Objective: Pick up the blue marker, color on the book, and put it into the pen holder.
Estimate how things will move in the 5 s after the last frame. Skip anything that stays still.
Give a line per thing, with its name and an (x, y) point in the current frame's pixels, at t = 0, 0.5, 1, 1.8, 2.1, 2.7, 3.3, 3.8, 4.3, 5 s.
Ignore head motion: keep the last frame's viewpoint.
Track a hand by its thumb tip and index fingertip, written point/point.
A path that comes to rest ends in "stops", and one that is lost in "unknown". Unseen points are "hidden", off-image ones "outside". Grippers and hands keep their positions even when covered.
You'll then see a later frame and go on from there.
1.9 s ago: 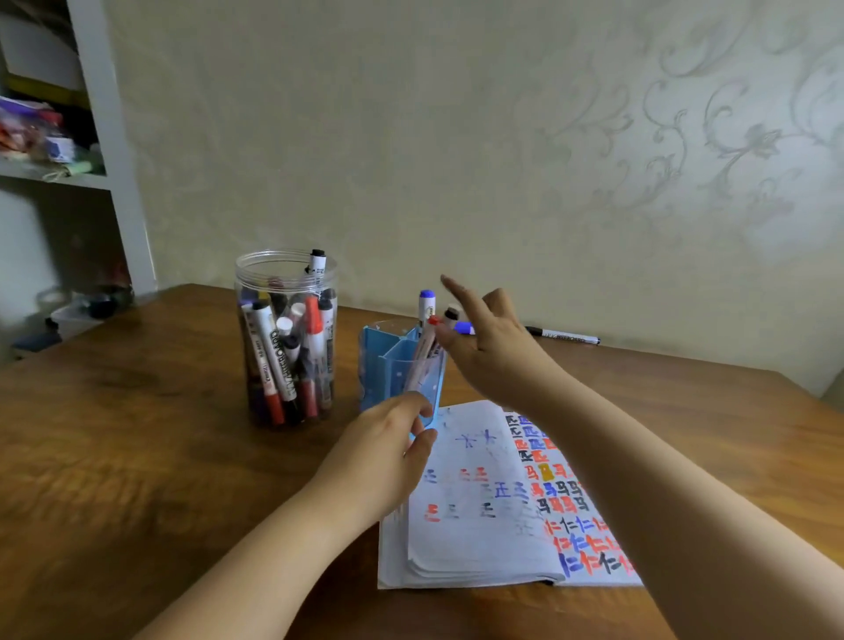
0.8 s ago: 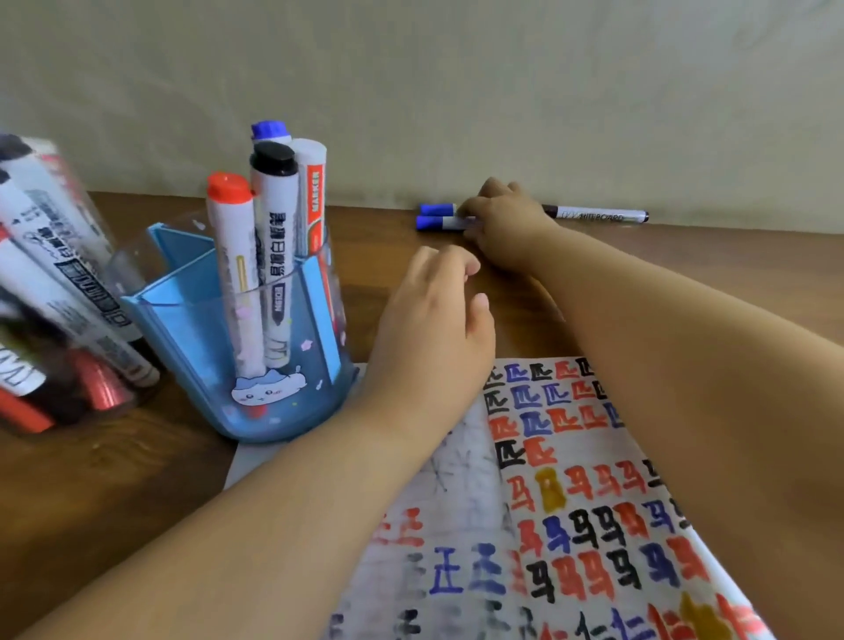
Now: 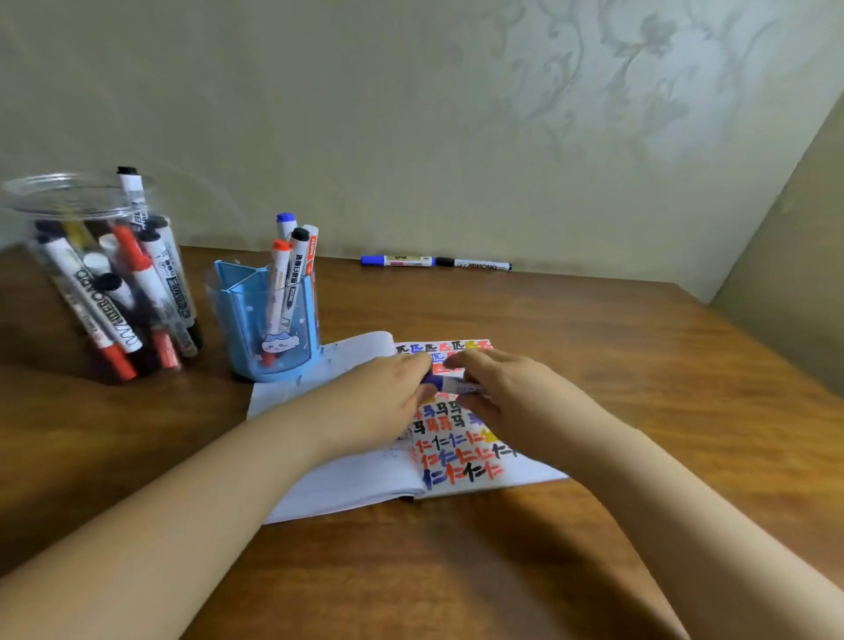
slim blue-capped white marker: (462, 385) (419, 419) (409, 426) (409, 419) (405, 426) (418, 416) (417, 419) (416, 421) (402, 420) (402, 420)
left hand: (439, 379)/(429, 387) (417, 412)/(420, 422) (415, 425)/(416, 436) (416, 419)/(410, 439) (413, 427)/(415, 446) (417, 409)/(419, 405) (412, 428)/(398, 451) (415, 403)/(405, 428) (415, 421)/(391, 444) (415, 426)/(399, 463)
right hand: (448, 381)/(439, 351) (420, 436)/(412, 422) (407, 443)/(406, 433) (417, 453)/(417, 440) (409, 446)/(419, 447) (416, 426)/(416, 420) (399, 446)/(417, 449) (418, 432)/(418, 423) (405, 443)/(413, 443) (387, 442)/(401, 436)

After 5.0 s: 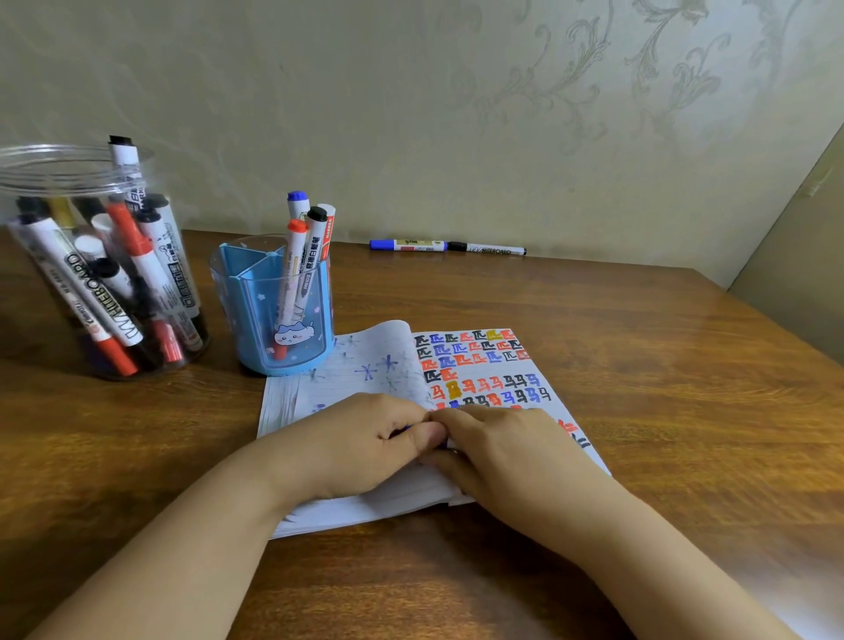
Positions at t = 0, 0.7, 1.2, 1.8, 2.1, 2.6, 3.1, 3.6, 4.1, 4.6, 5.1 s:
slim blue-capped white marker: (446, 423) (446, 423) (435, 435) (464, 420) (445, 419) (444, 391) (463, 423) (439, 418) (455, 409) (427, 396) (462, 404)
left hand: (449, 425)/(432, 465) (448, 419)/(437, 436) (445, 435)/(446, 454) (452, 420)/(442, 420) (447, 416)/(434, 438) (453, 391)/(457, 417) (425, 420)/(426, 414) (429, 416)/(399, 440) (434, 398)/(423, 404) (436, 402)/(428, 423) (434, 404)/(413, 427)
right hand: (420, 443)/(431, 434) (441, 445)/(439, 439) (429, 451)/(445, 452) (450, 428)/(431, 405) (444, 463)/(438, 444) (440, 407)/(462, 413) (419, 425)/(432, 422) (429, 431)/(451, 440) (429, 410)/(422, 417) (419, 418)/(443, 423) (417, 410)/(437, 426)

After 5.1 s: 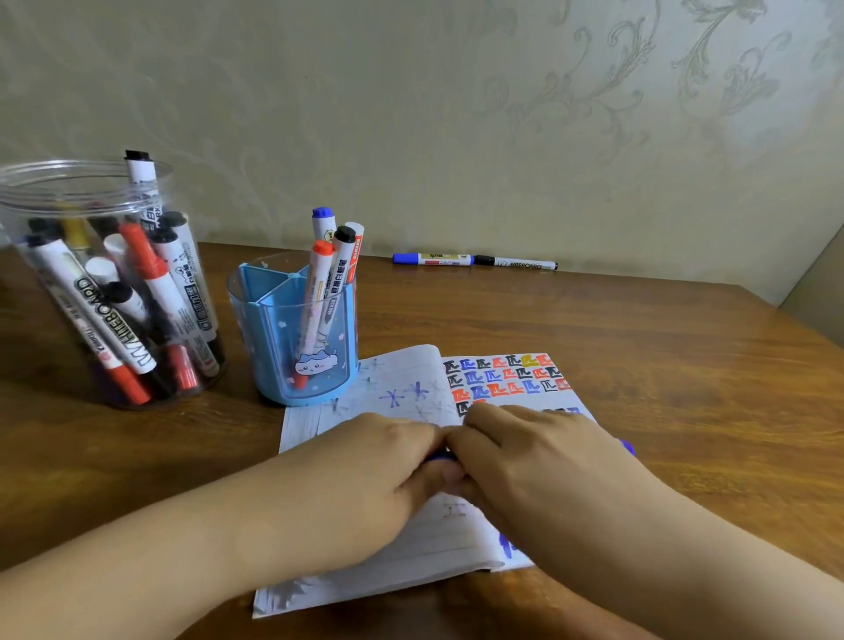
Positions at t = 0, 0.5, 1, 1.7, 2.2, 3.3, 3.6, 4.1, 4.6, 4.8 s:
slim blue-capped white marker: (508, 454) (511, 452) (478, 459) (737, 422) (738, 478) (719, 500) (718, 500) (729, 493) (770, 462) (733, 356)
left hand: (477, 455)/(453, 483) (469, 462)/(462, 477) (457, 455)/(422, 485) (569, 446)/(555, 458) (577, 484)/(582, 429) (564, 498)/(560, 474) (563, 498)/(556, 471) (558, 488)/(556, 461) (531, 436)/(537, 411) (520, 385)/(530, 365)
right hand: (455, 458)/(477, 475) (465, 481)/(478, 485) (435, 469)/(427, 406) (669, 457)/(643, 415) (626, 444)/(658, 477) (608, 480)/(645, 511) (612, 487)/(659, 524) (620, 479)/(669, 519) (637, 427)/(685, 469) (621, 338)/(630, 358)

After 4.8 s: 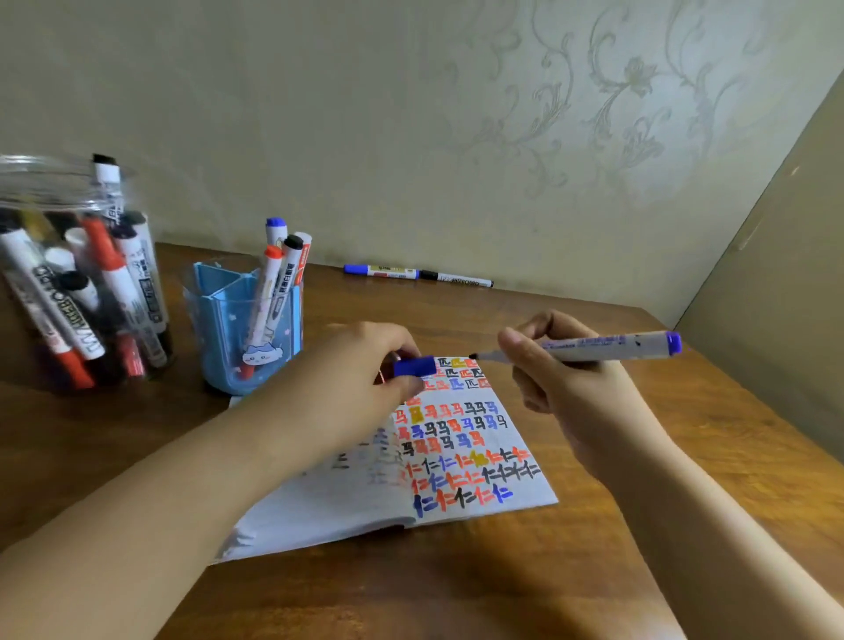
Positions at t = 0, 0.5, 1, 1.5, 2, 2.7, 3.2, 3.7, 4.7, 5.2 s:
slim blue-capped white marker: (580, 348) (495, 368) (455, 379) (460, 392) (421, 359) (278, 268) (263, 300) stops
blue marker with gold label: (381, 272) (381, 272) (381, 272) (381, 272) (381, 272) (381, 272) (381, 272) (381, 272) (421, 305) (441, 407)
left hand: (432, 371)/(440, 355) (379, 386)/(384, 366) (394, 402)/(399, 390) (392, 423)/(401, 400) (370, 376)/(371, 362) (220, 356)/(224, 278) (319, 344)/(330, 303) (391, 307)/(398, 291) (380, 302)/(378, 281) (433, 407)/(424, 410)
right hand: (501, 332)/(513, 350) (434, 349)/(457, 369) (398, 364)/(428, 391) (436, 369)/(458, 392) (452, 323)/(428, 344) (264, 215)/(282, 198) (366, 285)/(364, 260) (438, 288)/(434, 271) (421, 300)/(417, 307) (425, 429)/(434, 418)

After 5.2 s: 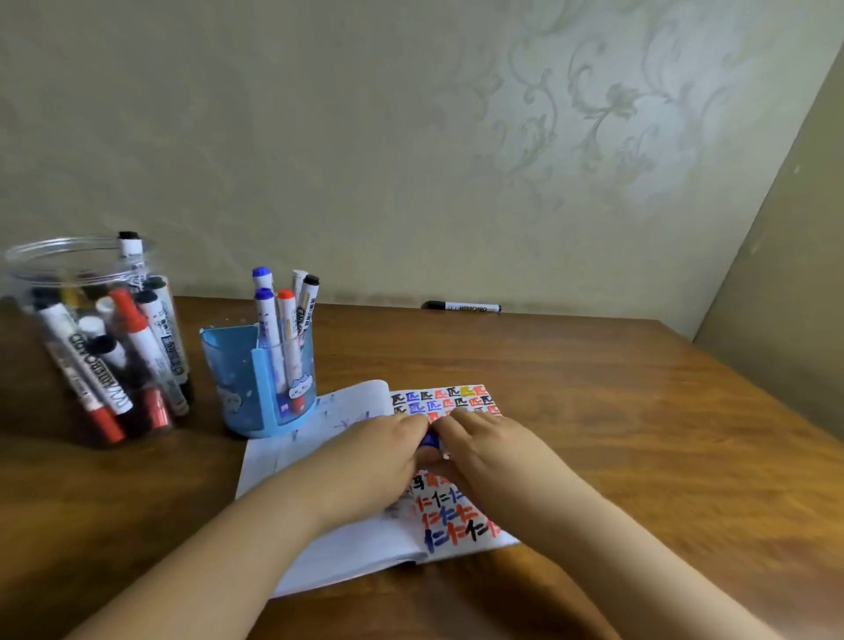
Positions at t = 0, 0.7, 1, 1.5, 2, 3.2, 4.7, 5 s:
blue marker with gold label: (448, 439) (424, 471) (426, 475) (547, 483) (596, 478) (613, 481) (490, 399) (459, 411)
left hand: (438, 440)/(429, 444) (422, 474)/(422, 486) (425, 474)/(419, 494) (438, 458)/(447, 403) (469, 491)/(481, 453) (462, 498)/(475, 470) (402, 421)/(408, 393) (412, 430)/(416, 410)
right hand: (433, 463)/(441, 451) (416, 495)/(426, 491) (412, 500)/(399, 452) (524, 445)/(506, 442) (558, 442)/(545, 473) (545, 479)/(578, 499) (450, 383)/(469, 405) (429, 391)/(452, 416)

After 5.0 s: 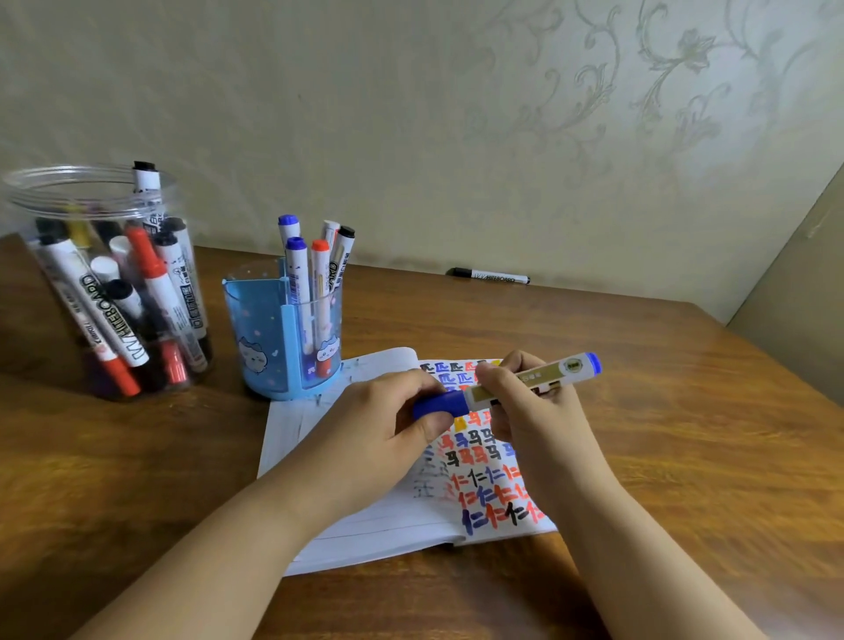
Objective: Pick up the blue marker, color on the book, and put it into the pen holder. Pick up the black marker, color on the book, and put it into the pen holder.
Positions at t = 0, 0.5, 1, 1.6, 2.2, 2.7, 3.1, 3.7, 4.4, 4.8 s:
blue marker with gold label: (508, 388) (514, 394) (460, 348) (278, 283) (305, 311) stops
black-capped whiteboard marker: (488, 276) (488, 276) (488, 276) (488, 276) (488, 276) (488, 276) (488, 276) (492, 282) (542, 446) (536, 471)
left hand: (459, 405)/(464, 383) (468, 420)/(473, 393) (414, 367)/(417, 347) (252, 347)/(244, 298) (395, 344)/(395, 327) (467, 283)/(461, 270) (465, 289)/(464, 268) (470, 274)/(468, 257) (488, 431)/(485, 433) (472, 454)/(474, 458)
right hand: (475, 363)/(503, 393) (478, 377)/(515, 400) (485, 323)/(475, 346) (280, 241)/(303, 260) (443, 297)/(440, 306) (525, 281)/(518, 266) (503, 272)/(502, 270) (497, 277)/(493, 274) (496, 459)/(481, 421) (488, 515)/(483, 479)

